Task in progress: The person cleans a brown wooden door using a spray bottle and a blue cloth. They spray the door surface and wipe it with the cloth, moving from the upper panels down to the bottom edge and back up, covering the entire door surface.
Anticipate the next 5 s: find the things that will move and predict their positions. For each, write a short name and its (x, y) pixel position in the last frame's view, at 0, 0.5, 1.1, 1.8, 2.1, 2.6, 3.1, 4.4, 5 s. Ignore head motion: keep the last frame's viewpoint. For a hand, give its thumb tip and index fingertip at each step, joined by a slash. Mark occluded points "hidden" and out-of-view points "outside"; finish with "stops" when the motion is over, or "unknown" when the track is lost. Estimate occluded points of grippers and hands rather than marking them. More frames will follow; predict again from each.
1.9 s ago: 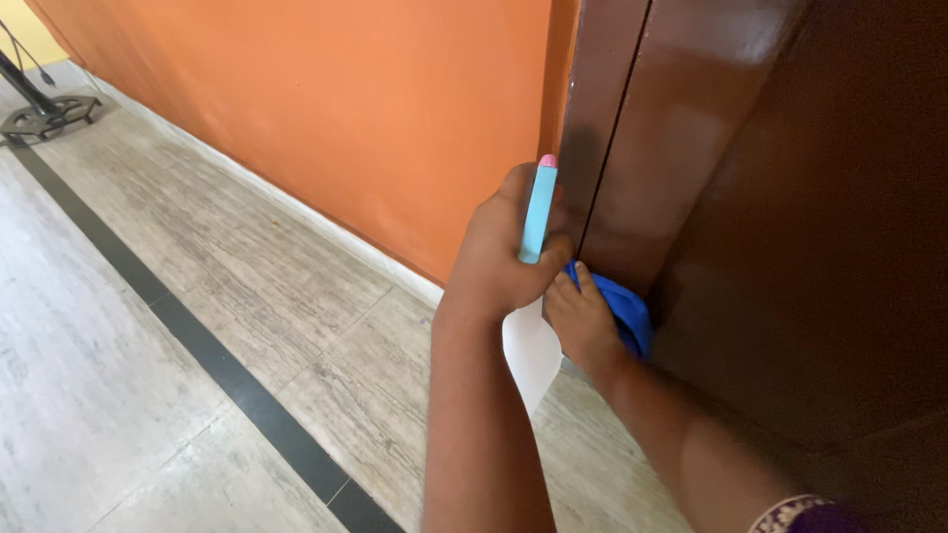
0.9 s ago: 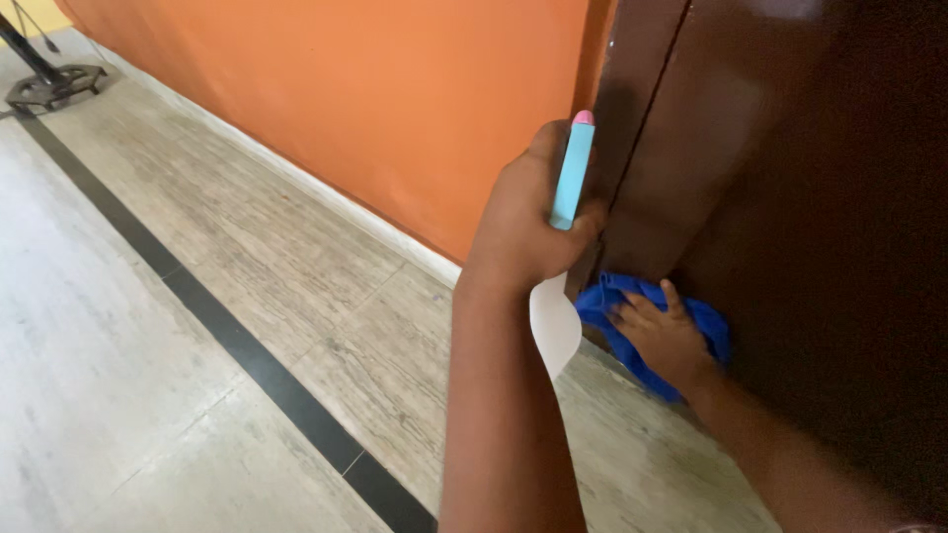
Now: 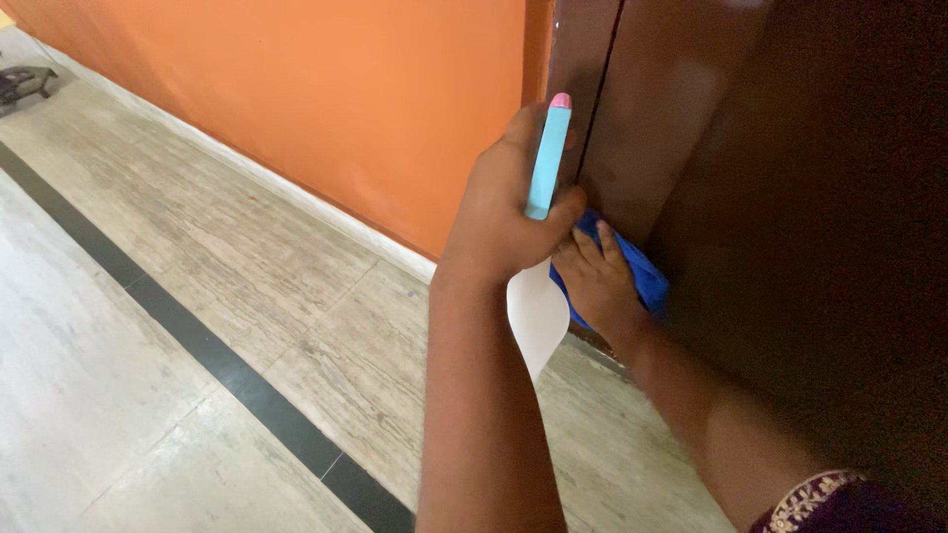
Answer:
white spray bottle with light blue trigger head: (538, 266) (558, 265) (555, 265) (570, 269) (564, 275) (572, 283) (572, 286) (604, 285) (610, 289)
blue cloth: (616, 275) (643, 345) (848, 458) (676, 388) (767, 456) (792, 317) (780, 172) (899, 9) outside
left hand: (566, 193)/(557, 119) (591, 193)/(580, 100) (584, 191)/(592, 112) (599, 197)/(613, 140) (597, 202)/(604, 152) (607, 205)/(614, 138) (607, 215)/(614, 150) (637, 236)/(651, 169) (643, 240)/(661, 174)
right hand: (563, 267)/(553, 241) (611, 359)/(600, 341) (820, 484)/(778, 444) (660, 373)/(650, 341) (762, 438)/(742, 395) (812, 312)/(843, 253) (705, 187)/(748, 127) (845, 27)/outside (911, 163)/outside

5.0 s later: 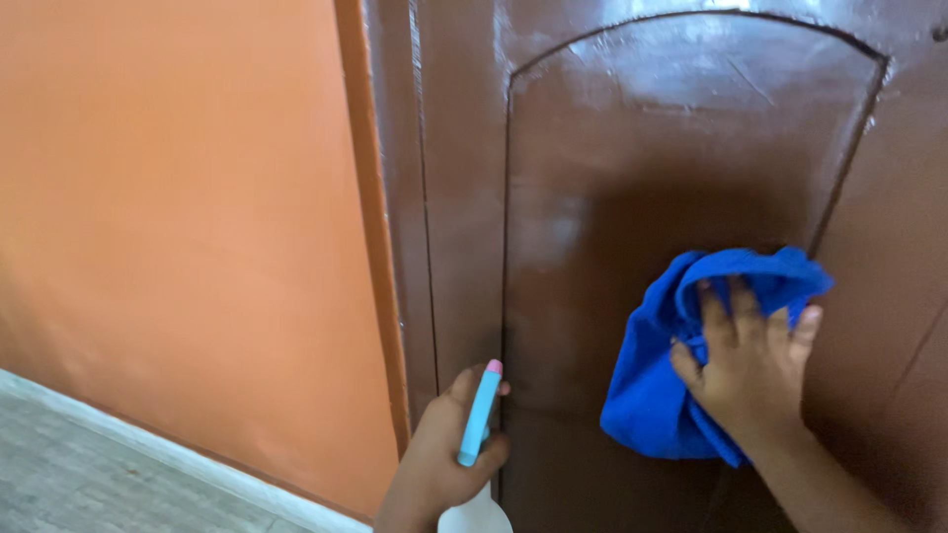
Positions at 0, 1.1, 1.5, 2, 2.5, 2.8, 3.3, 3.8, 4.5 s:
white spray bottle with light blue trigger head: (476, 492) (506, 501) (580, 521) outside outside outside outside outside outside
blue cloth: (702, 352) outside (892, 422) (889, 517) outside (871, 509) outside (763, 526) (857, 379)
left hand: (495, 441)/(500, 383) (527, 443)/(532, 382) (605, 466)/(613, 395) outside/(725, 473) outside/(796, 492) outside/(790, 422) outside/(820, 471) (760, 516)/(751, 382) (726, 487)/(691, 353)
right hand: (671, 349)/(706, 284) outside (882, 469)/(856, 435) (888, 531)/(880, 501) outside outside/(858, 515) outside/(782, 483) outside/(757, 508) (793, 374)/(842, 325)

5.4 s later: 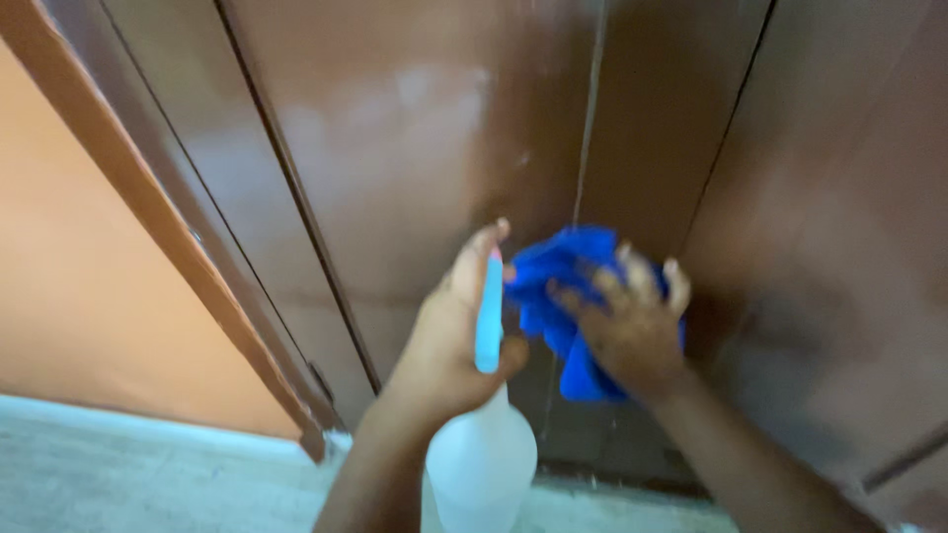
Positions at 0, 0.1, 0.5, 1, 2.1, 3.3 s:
white spray bottle with light blue trigger head: (484, 407) (487, 403) (501, 397) (511, 392) (528, 433) (482, 461)
blue cloth: (590, 306) (601, 296) (603, 376) (611, 445) (733, 463) (772, 463)
left hand: (516, 338)/(498, 219) (513, 339)/(499, 221) (524, 328)/(524, 220) (536, 321)/(542, 217) (539, 393)/(561, 264) (501, 419)/(512, 294)
right hand: (575, 317)/(555, 294) (587, 304)/(568, 281) (587, 394)/(560, 375) (593, 458)/(563, 436) (764, 456)/(791, 450) (754, 458)/(784, 431)

